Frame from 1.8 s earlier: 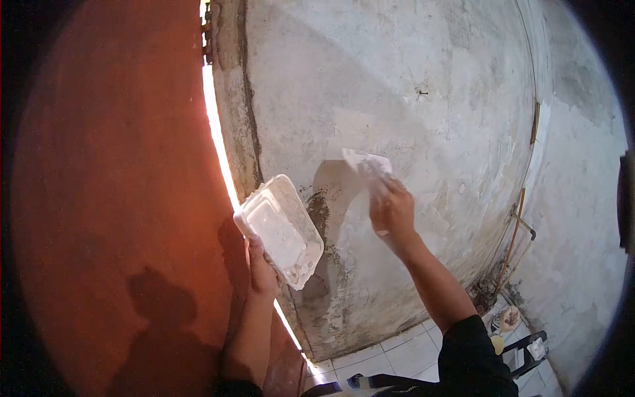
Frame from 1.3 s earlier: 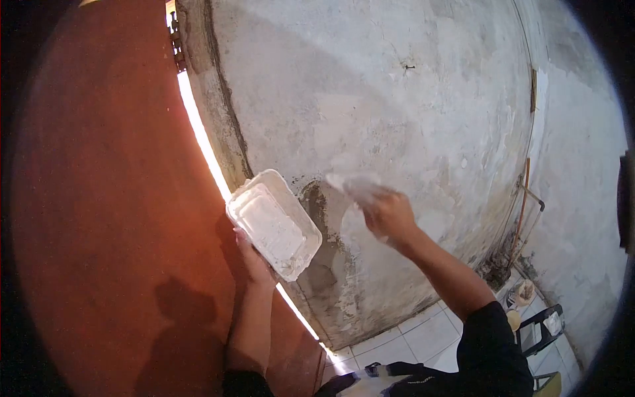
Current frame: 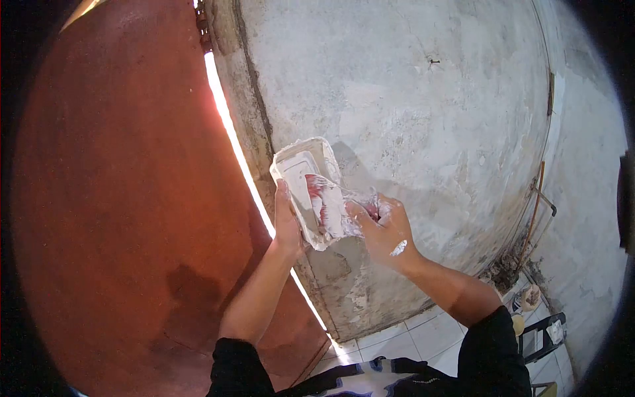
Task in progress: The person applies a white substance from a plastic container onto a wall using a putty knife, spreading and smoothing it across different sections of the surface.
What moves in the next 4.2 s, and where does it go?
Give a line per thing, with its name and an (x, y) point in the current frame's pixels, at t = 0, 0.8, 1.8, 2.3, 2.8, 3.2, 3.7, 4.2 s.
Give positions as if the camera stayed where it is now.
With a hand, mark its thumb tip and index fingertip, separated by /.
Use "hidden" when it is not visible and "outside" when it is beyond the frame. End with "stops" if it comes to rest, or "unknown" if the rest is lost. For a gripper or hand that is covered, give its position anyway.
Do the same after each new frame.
white rectangular plastic container: (306, 189) (317, 181) (328, 191) (331, 198) (315, 195) (291, 184) (290, 185) (282, 162)
red putty knife: (339, 208) (368, 206) (376, 129) (374, 128) (391, 110) (390, 83) (389, 108) (370, 119)
left hand: (271, 180)/(314, 177) (301, 165)/(335, 161) (282, 162)/(333, 156) (281, 171)/(332, 161) (264, 172)/(314, 158) (237, 170)/(281, 148) (239, 168)/(285, 153) (225, 142)/(277, 125)
right hand: (351, 207)/(347, 207) (386, 200)/(379, 198) (393, 125)/(387, 126) (388, 122)/(383, 129) (406, 111)/(402, 112) (398, 98)/(396, 98) (389, 123)/(386, 104) (386, 149)/(377, 130)

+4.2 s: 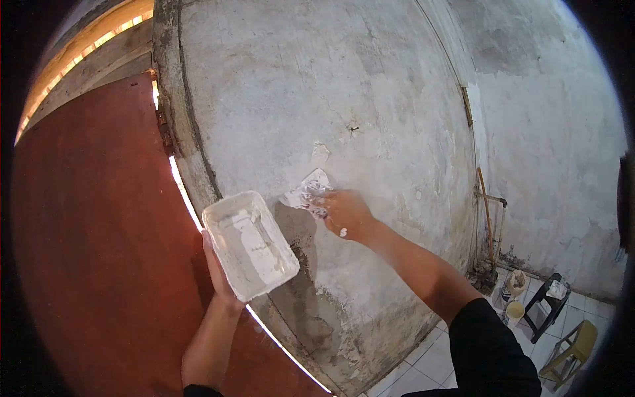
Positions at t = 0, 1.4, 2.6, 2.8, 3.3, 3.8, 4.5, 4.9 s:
white rectangular plastic container: (250, 245) (240, 196) (253, 175) (273, 168) (307, 155) (311, 163) (306, 163) (272, 155)
red putty knife: (311, 195) (333, 152) (360, 155) (355, 142) (366, 149) (361, 164) (376, 149) (347, 120)
left hand: (202, 235)/(240, 216) (191, 179)/(230, 167) (209, 146)/(259, 146) (233, 138)/(278, 141) (271, 128)/(303, 130) (283, 134)/(306, 137) (277, 135)/(296, 136) (235, 134)/(253, 127)
right hand: (329, 216)/(318, 202) (333, 159)/(334, 151) (366, 166)/(360, 158) (366, 161)/(357, 152) (385, 166)/(373, 156) (372, 178)/(360, 167) (385, 158)/(376, 147) (356, 131)/(347, 117)

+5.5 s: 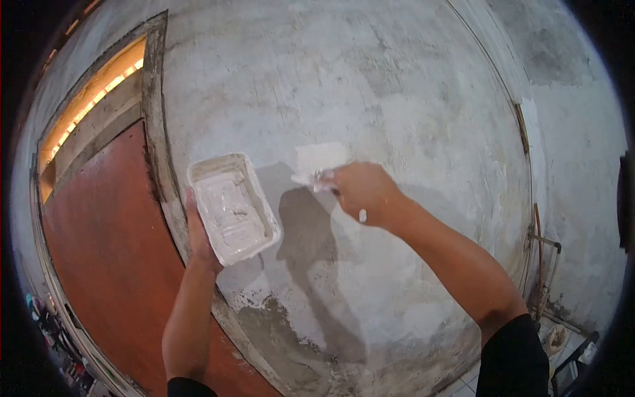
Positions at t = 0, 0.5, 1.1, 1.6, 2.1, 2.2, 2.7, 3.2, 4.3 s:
white rectangular plastic container: (233, 207) (216, 211) (211, 216) (207, 212) (191, 185) (190, 185) (195, 193) stops
red putty knife: (316, 181) (308, 213) (315, 151) (310, 216) (283, 196) (296, 191) (285, 123) (302, 113) (273, 153)
left hand: (186, 191)/(227, 179) (167, 190)/(211, 181) (167, 195)/(213, 189) (161, 192)/(206, 184) (150, 170)/(191, 160) (146, 168)/(188, 157) (151, 178)/(193, 167) (151, 179)/(190, 169) (154, 177)/(196, 168)
right hand: (344, 196)/(327, 186) (325, 238)/(308, 216) (333, 173)/(322, 161) (341, 231)/(320, 220) (302, 215)/(290, 202) (313, 198)/(305, 189) (296, 139)/(294, 129) (306, 127)/(296, 114) (290, 175)/(294, 172)

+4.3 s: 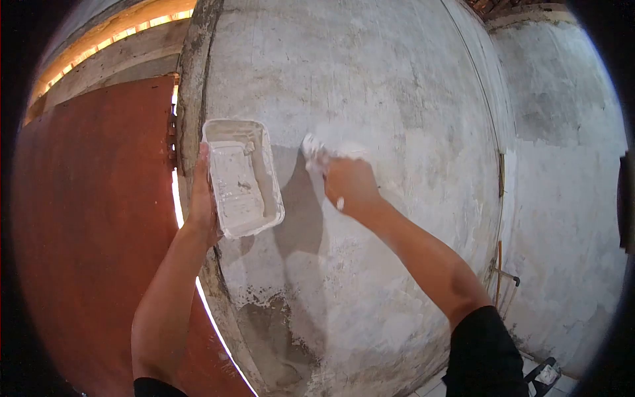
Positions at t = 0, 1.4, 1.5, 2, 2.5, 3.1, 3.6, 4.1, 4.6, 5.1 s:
white rectangular plastic container: (243, 178) (233, 129) (229, 125) (226, 112) (226, 111) (227, 113) (228, 115) (228, 117) stops
red putty knife: (317, 155) (327, 137) (322, 161) (387, 117) (314, 126) (334, 90) (374, 97) (313, 92) (345, 177) (332, 80)
left hand: (200, 145)/(242, 149) (193, 95)/(233, 102) (191, 91)/(232, 99) (190, 75)/(229, 85) (189, 73)/(231, 83) (195, 75)/(234, 89) (197, 75)/(236, 90) (196, 79)/(240, 92) (191, 82)/(233, 95) (192, 85)/(233, 95)
right hand: (331, 180)/(333, 178) (331, 163)/(326, 143) (324, 183)/(318, 164) (381, 118)/(388, 119) (333, 147)/(336, 147) (343, 111)/(344, 101) (376, 103)/(379, 102) (331, 113)/(334, 108) (361, 192)/(355, 182) (333, 103)/(330, 94)

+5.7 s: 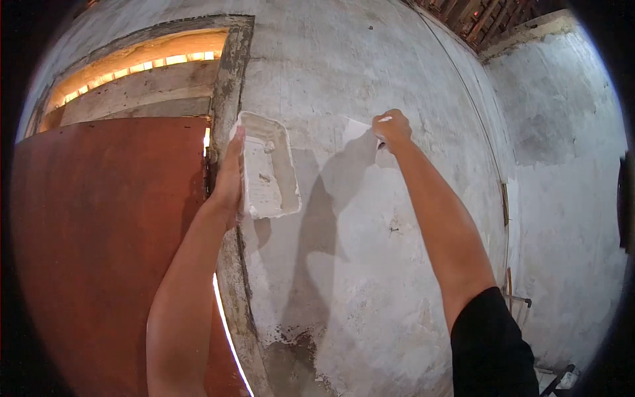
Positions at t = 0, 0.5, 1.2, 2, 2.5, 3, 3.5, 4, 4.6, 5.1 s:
white rectangular plastic container: (268, 166) (266, 166) (269, 164) (263, 166) (262, 164) (204, 155) (209, 172) (200, 176) (204, 176) (201, 184)
red putty knife: (380, 139) (365, 165) (331, 132) (339, 97) (369, 150) (302, 187) (315, 149) (297, 176) (300, 184) (289, 143)
left hand: (242, 129)/(276, 143) (239, 131)/(274, 146) (242, 128)/(278, 142) (233, 129)/(271, 144) (230, 126)/(270, 140) (164, 123)/(204, 120) (171, 133)/(212, 136) (155, 144)/(197, 137) (166, 136)/(208, 139) (161, 148)/(201, 147)
right hand: (378, 121)/(382, 124) (388, 172)/(380, 167) (347, 149)/(344, 144) (353, 111)/(350, 107) (377, 155)/(373, 153) (316, 214)/(311, 209) (315, 123)/(319, 122) (322, 190)/(304, 182) (319, 201)/(316, 195) (310, 155)/(309, 155)

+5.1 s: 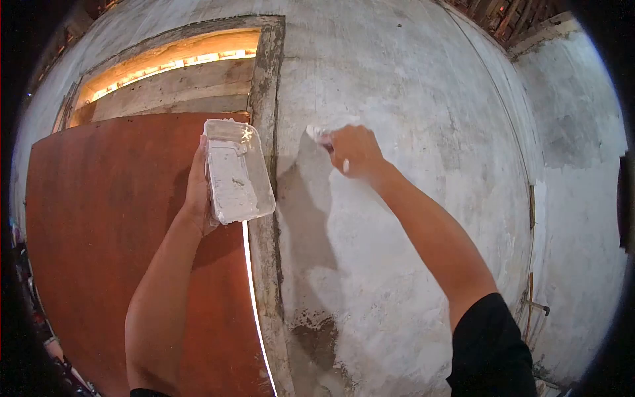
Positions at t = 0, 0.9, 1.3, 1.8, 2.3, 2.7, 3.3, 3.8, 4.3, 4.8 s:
white rectangular plastic container: (238, 171) (272, 379) (282, 384) outside (287, 395) (277, 389) (289, 382) (291, 380) (304, 381) (297, 372)
red putty knife: (321, 136) (326, 352) (320, 378) (332, 377) (328, 377) (332, 388) (310, 381) (308, 389) (318, 388) (345, 362)
left hand: (202, 137)/(238, 137) (238, 381)/(254, 366) (268, 390)/(262, 374) (240, 385)/(278, 371) (257, 381)/(273, 372) (239, 379)/(261, 367) (286, 394)/(275, 372) (276, 388)/(277, 378) (287, 386)/(292, 375) (275, 370)/(279, 361)
right hand: (341, 147)/(340, 148) (337, 351)/(333, 349) (324, 383)/(322, 384) (338, 370)/(335, 368) (335, 375)/(332, 375) (339, 384)/(338, 381) (313, 383)/(314, 380) (309, 390)/(310, 392) (320, 382)/(316, 384) (353, 355)/(348, 353)

